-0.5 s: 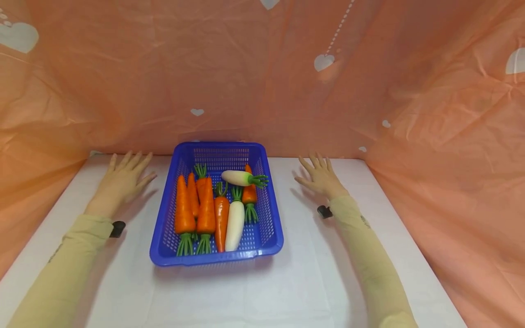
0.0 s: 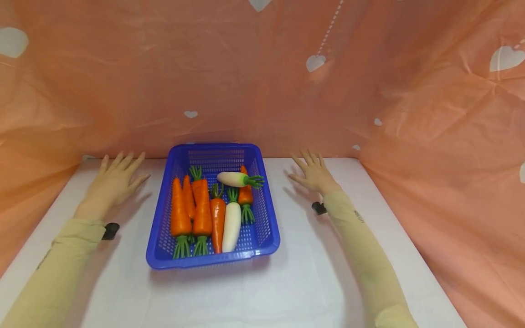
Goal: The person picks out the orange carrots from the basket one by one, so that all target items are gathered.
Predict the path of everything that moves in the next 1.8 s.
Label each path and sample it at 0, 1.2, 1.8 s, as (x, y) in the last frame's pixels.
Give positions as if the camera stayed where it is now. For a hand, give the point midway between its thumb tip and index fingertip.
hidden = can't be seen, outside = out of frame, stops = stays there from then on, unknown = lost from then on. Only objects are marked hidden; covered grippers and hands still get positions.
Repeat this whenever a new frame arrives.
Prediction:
left hand: (143, 164) (153, 168) (160, 185)
right hand: (287, 165) (264, 140) (223, 161)

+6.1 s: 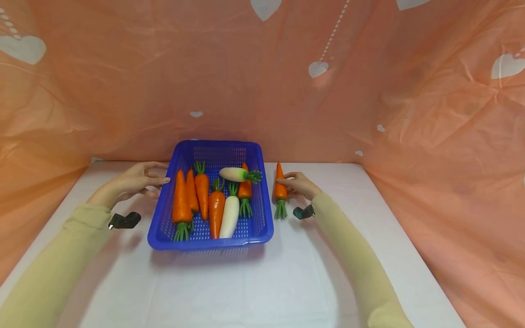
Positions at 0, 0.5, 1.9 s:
right hand: (277, 180) (275, 180) (257, 133)

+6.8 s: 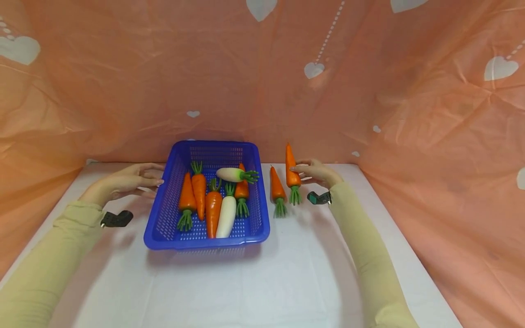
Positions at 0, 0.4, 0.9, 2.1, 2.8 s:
orange toy carrot: (292, 169) (292, 183) stops
right hand: (289, 167) (289, 181) (285, 182) (290, 153) (242, 139)

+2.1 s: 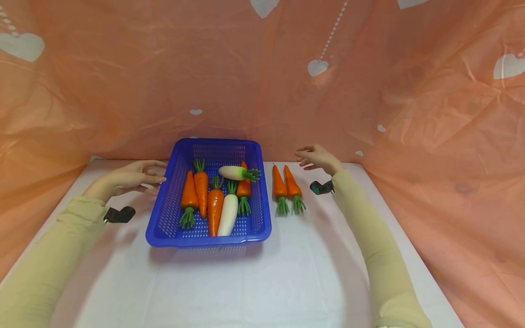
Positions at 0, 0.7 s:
right hand: (292, 152) (244, 137)

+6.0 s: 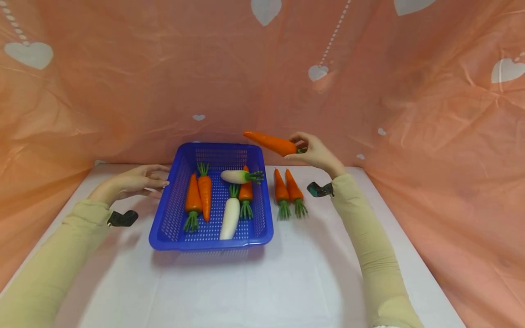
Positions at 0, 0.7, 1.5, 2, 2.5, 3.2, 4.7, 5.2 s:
glossy orange toy carrot: (274, 144) (316, 173) (312, 185) (307, 187) stops
right hand: (283, 150) (316, 187) (313, 197) (309, 198) (309, 198) (309, 197) (254, 145) (204, 167)

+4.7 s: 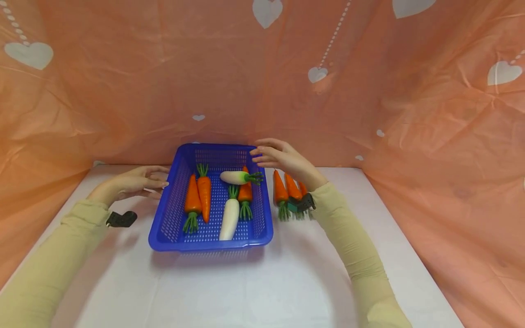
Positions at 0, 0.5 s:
right hand: (254, 145) (204, 167)

